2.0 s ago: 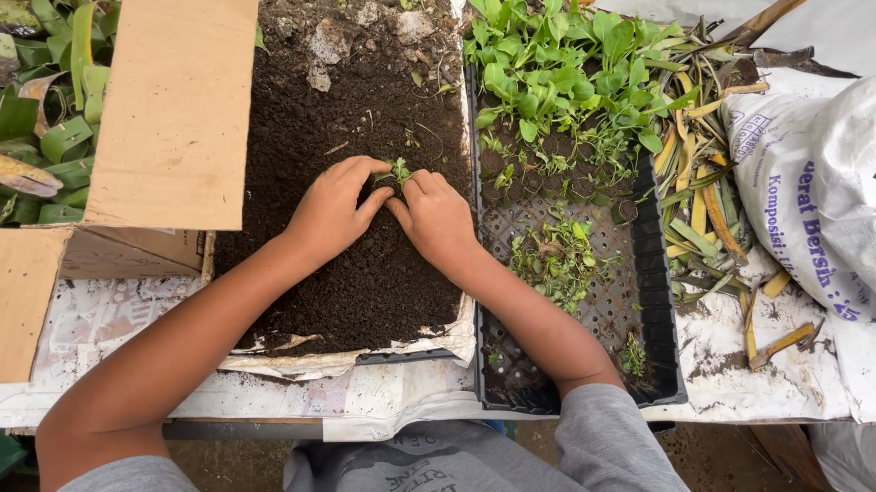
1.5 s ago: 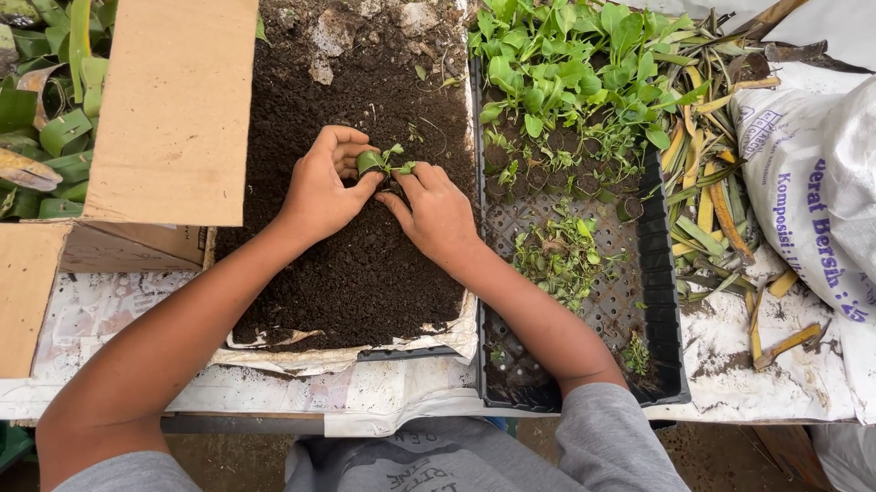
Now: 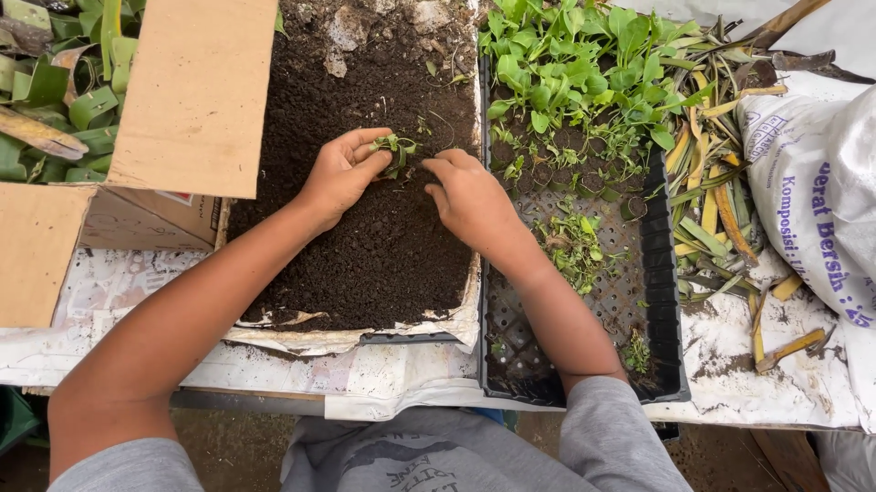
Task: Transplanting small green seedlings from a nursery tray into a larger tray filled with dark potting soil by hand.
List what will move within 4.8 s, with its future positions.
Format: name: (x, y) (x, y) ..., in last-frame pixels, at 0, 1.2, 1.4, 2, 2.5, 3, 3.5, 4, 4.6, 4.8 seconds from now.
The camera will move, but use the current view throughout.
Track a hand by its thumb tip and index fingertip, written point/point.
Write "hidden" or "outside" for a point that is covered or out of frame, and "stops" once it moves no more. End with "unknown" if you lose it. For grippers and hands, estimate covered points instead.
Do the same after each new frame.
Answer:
small seedling in a rolled green leaf pot: (394, 154) (400, 176) (398, 176) (397, 159) (407, 170) (399, 161) (404, 157) (399, 165) (400, 170) (408, 166)
left hand: (391, 158)/(389, 134) (388, 157)/(382, 150) (403, 185)/(393, 156) (395, 175)/(391, 158) (400, 184)/(397, 151) (397, 164)/(392, 150) (403, 169)/(400, 143) (402, 176)/(398, 146) (405, 177)/(401, 149) (411, 173)/(413, 147)
right hand: (429, 190)/(428, 164) (445, 186)/(440, 171) (449, 177)/(440, 166) (437, 158)/(428, 140) (438, 156)/(429, 137) (432, 158)/(421, 140) (424, 169)/(413, 152) (421, 170)/(411, 152) (442, 154)/(433, 135) (443, 154)/(435, 134)

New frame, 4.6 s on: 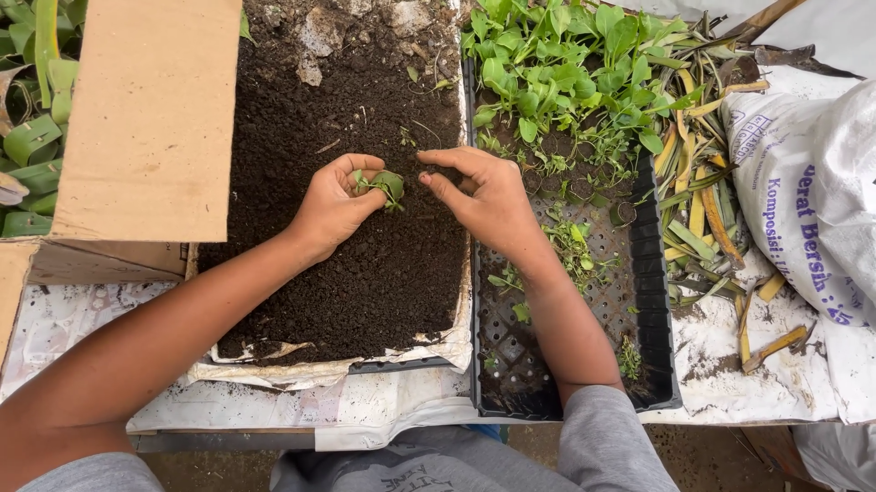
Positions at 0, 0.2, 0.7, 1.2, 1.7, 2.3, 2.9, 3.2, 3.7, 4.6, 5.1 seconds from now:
small seedling in a rolled green leaf pot: (382, 186) (390, 183) (394, 193) (395, 195) (402, 191) (394, 207) (392, 211) (390, 191) (390, 189) stops
left hand: (387, 195)/(381, 164) (393, 191)/(394, 162) (395, 203)/(395, 167) (382, 190)/(403, 166) (389, 190)/(407, 159) (384, 190)/(393, 177) (388, 234)/(398, 168) (385, 222)/(391, 160) (390, 222)/(391, 153) (390, 205)/(390, 148) (389, 190)/(388, 149)
right hand: (427, 177)/(417, 156) (428, 176)/(418, 155) (431, 176)/(421, 154) (421, 210)/(408, 187) (428, 196)/(417, 174) (415, 190)/(400, 171) (416, 202)/(394, 182) (432, 208)/(426, 189) (423, 226)/(394, 193) (418, 243)/(410, 196) (415, 209)/(409, 177)

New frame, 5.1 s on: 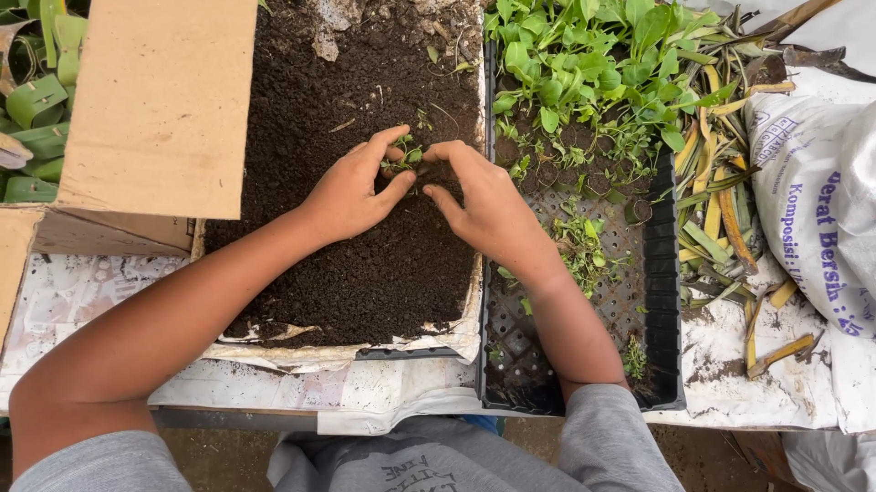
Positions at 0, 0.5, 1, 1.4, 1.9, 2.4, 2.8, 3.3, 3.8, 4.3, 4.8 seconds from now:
left hand: (405, 173)/(406, 130) (394, 159)/(409, 143) stops
right hand: (431, 194)/(427, 160) (435, 225)/(430, 199) (434, 189)/(413, 159) (440, 233)/(435, 208) (438, 177)/(415, 149) (419, 244)/(433, 193) (437, 211)/(433, 192) (430, 178)/(407, 149) (407, 238)/(406, 166) (397, 254)/(373, 223) (411, 212)/(397, 187)

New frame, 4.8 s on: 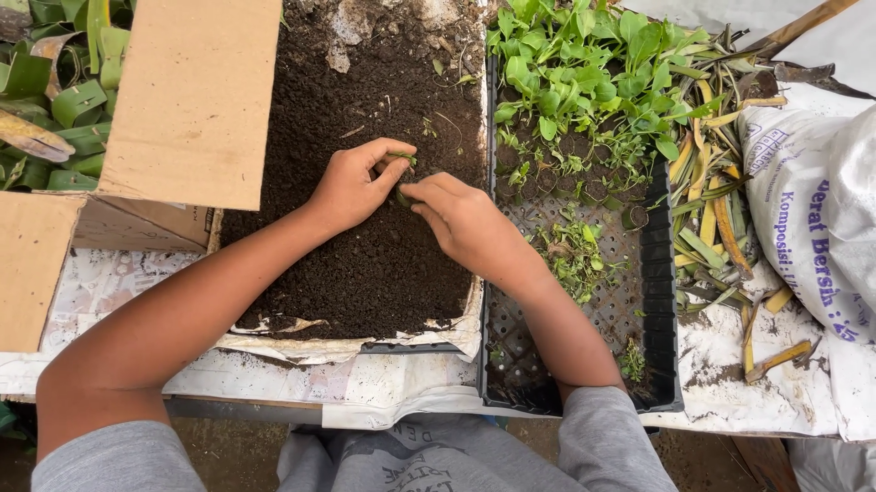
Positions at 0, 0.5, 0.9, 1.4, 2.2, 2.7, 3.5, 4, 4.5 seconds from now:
small seedling in a rolled green leaf pot: (405, 182) (400, 173) (404, 177) (404, 172) (407, 178) (402, 174) (417, 158) (408, 158) (400, 147)
left hand: (400, 159)/(413, 148) (397, 158)/(408, 141) (389, 153)/(406, 138) (394, 167)/(403, 137) (396, 169)/(404, 138) (387, 154)/(392, 127) (397, 153)/(405, 151) (415, 164)/(415, 147) (410, 160)/(404, 128)
right hand: (417, 211)/(404, 187) (379, 263)/(409, 177) (401, 250)/(427, 190) (419, 274)/(416, 257) (430, 184)/(416, 167) (434, 207)/(418, 150) (406, 186)/(439, 114) (399, 186)/(423, 121) (397, 178)/(424, 117)

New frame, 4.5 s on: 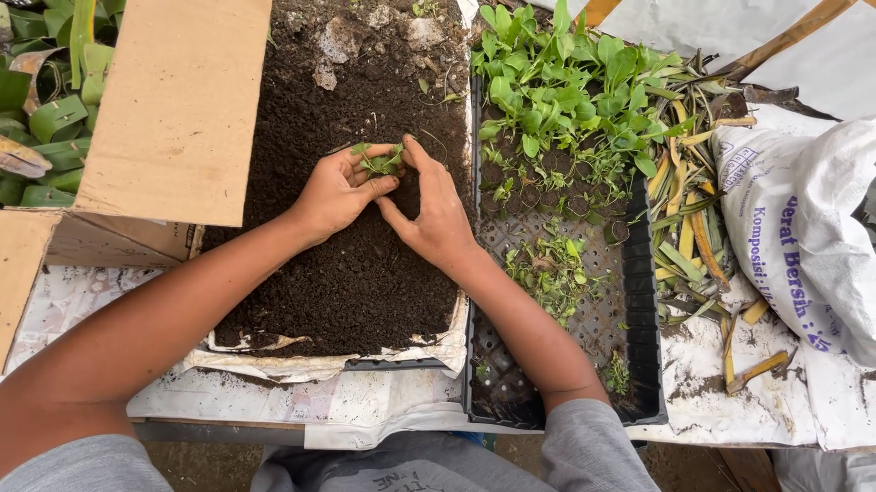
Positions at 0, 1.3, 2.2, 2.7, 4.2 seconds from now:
left hand: (396, 179)/(391, 147) (394, 169)/(381, 138) (395, 166)/(388, 143) (396, 167)/(389, 145) (393, 183)/(407, 159)
right hand: (384, 197)/(409, 138) (396, 187)/(400, 145) (397, 184)/(401, 145) (397, 184)/(401, 145) (410, 186)/(398, 168)

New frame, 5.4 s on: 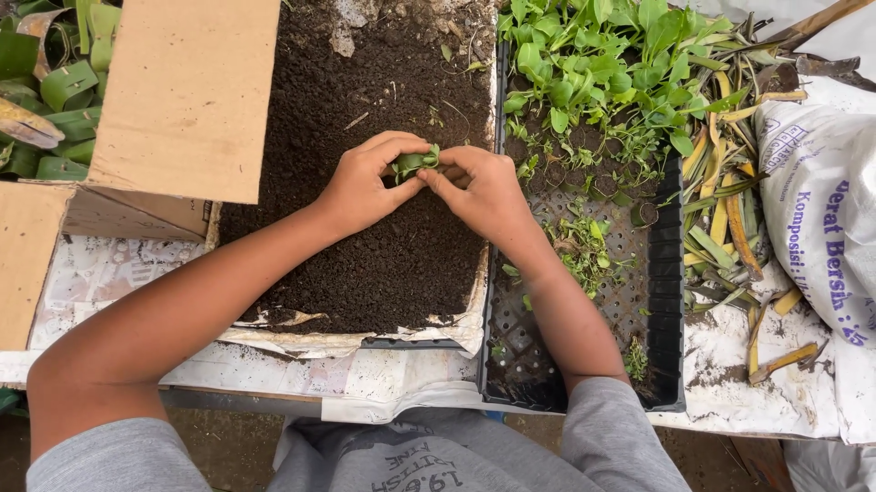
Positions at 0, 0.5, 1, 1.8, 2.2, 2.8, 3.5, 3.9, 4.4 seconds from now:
small seedling in a rolled green leaf pot: (415, 164) (410, 156) (408, 159) (430, 171) (546, 235) (559, 249) (643, 210) (632, 207) (630, 202)
left hand: (418, 178)/(430, 145) (420, 160)/(419, 139) (418, 165)/(414, 133) (429, 178)/(428, 140) (438, 179)/(437, 146) (439, 185)/(447, 163) stops
right hand: (425, 172)/(429, 159) (448, 175)/(434, 139) (407, 183)/(407, 148) (415, 181)/(422, 156) (532, 257)/(540, 231) (542, 275)/(543, 251) (616, 207)/(648, 196) (618, 212)/(640, 194) (614, 212)/(642, 191)

